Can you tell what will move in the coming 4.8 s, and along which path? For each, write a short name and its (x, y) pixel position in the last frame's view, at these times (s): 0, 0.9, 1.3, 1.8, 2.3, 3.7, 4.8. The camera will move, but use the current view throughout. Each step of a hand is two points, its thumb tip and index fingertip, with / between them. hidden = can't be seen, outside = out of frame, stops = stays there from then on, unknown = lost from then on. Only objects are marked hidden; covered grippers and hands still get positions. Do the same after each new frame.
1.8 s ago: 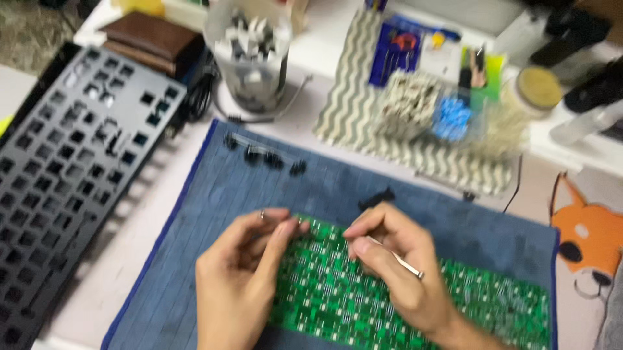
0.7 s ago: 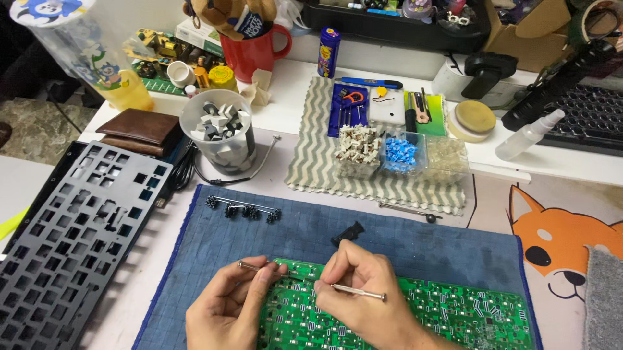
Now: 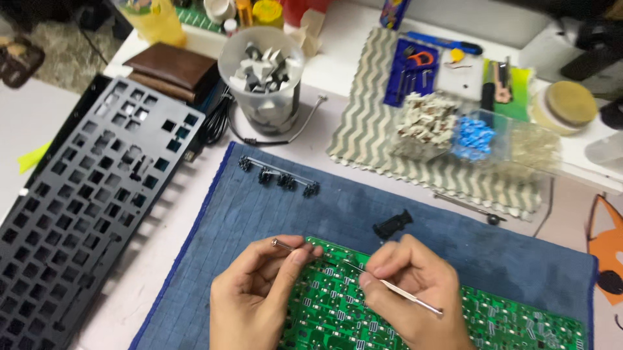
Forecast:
silver precision screwdriver: (394, 288) (375, 301) (386, 318) (379, 308) (376, 305) (378, 308) (381, 311)
right hand: (363, 278)/(386, 281) (353, 281)/(375, 306) (361, 298)/(387, 323) (360, 285)/(378, 312) (355, 281)/(376, 313) (355, 277)/(372, 309) (361, 292)/(379, 312)

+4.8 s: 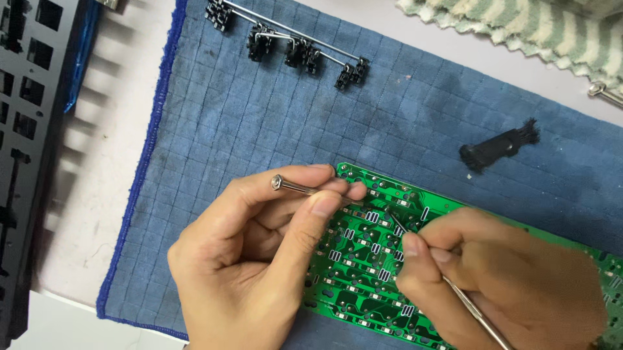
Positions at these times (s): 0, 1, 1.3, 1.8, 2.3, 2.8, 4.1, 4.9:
silver precision screwdriver: (319, 194) (312, 196) (296, 197) (285, 203) (290, 199) (288, 194) (273, 190) (258, 198)
silver precision screwdriver: (450, 282) outside outside (523, 325) (501, 258) outside (429, 265) (420, 273)
small black cleaning brush: (498, 147) (498, 147) (513, 150) (419, 232) (420, 204) (458, 147) stops
left hand: (338, 197)/(329, 181) (330, 206)/(320, 187) (305, 204)/(301, 174) (298, 213)/(294, 183) (298, 206)/(297, 177) (291, 200)/(291, 172) (283, 196)/(282, 157) (264, 201)/(271, 177)
right hand: (417, 246)/(446, 282) (552, 171)/(570, 171) (526, 173)/outside (408, 271)/(529, 347) (401, 235)/(496, 283) outside/(609, 230) (379, 248)/(404, 238) (369, 234)/(413, 279)

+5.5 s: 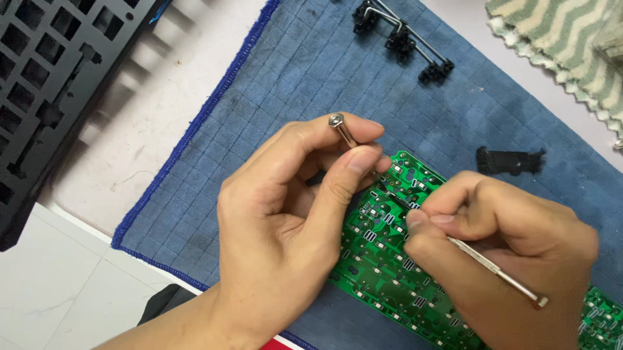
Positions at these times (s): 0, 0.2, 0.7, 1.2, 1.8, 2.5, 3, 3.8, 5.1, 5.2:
silver precision screwdriver: (355, 149) (355, 148) (357, 149) (356, 147) (359, 149) (362, 154) stops
silver precision screwdriver: (463, 248) (467, 246) (466, 246) (466, 248) (468, 256) (472, 256) (467, 264) (461, 259) stops
right hand: (414, 215)/(460, 256) (421, 220)/(471, 256) (416, 214)/(477, 254) (425, 230)/(468, 257) (416, 219)/(468, 265) (428, 230)/(485, 265) (419, 219)/(465, 259) (417, 209)/(470, 255) (411, 220)/(464, 257) (415, 207)/(464, 256)

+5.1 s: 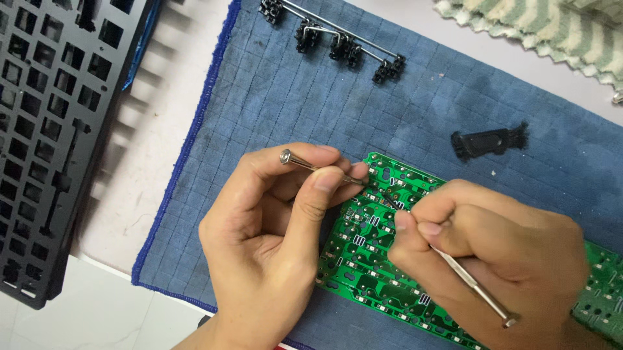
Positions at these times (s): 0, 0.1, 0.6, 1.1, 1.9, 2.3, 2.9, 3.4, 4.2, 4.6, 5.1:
right hand: (395, 222)/(448, 255) (396, 209)/(447, 254) (396, 211)/(455, 255) (399, 214)/(453, 258) (396, 212)/(435, 258) (405, 215)/(437, 254) (397, 211)/(443, 255) (403, 205)/(442, 248) (406, 205)/(446, 263) (397, 208)/(444, 268) (390, 205)/(454, 264)

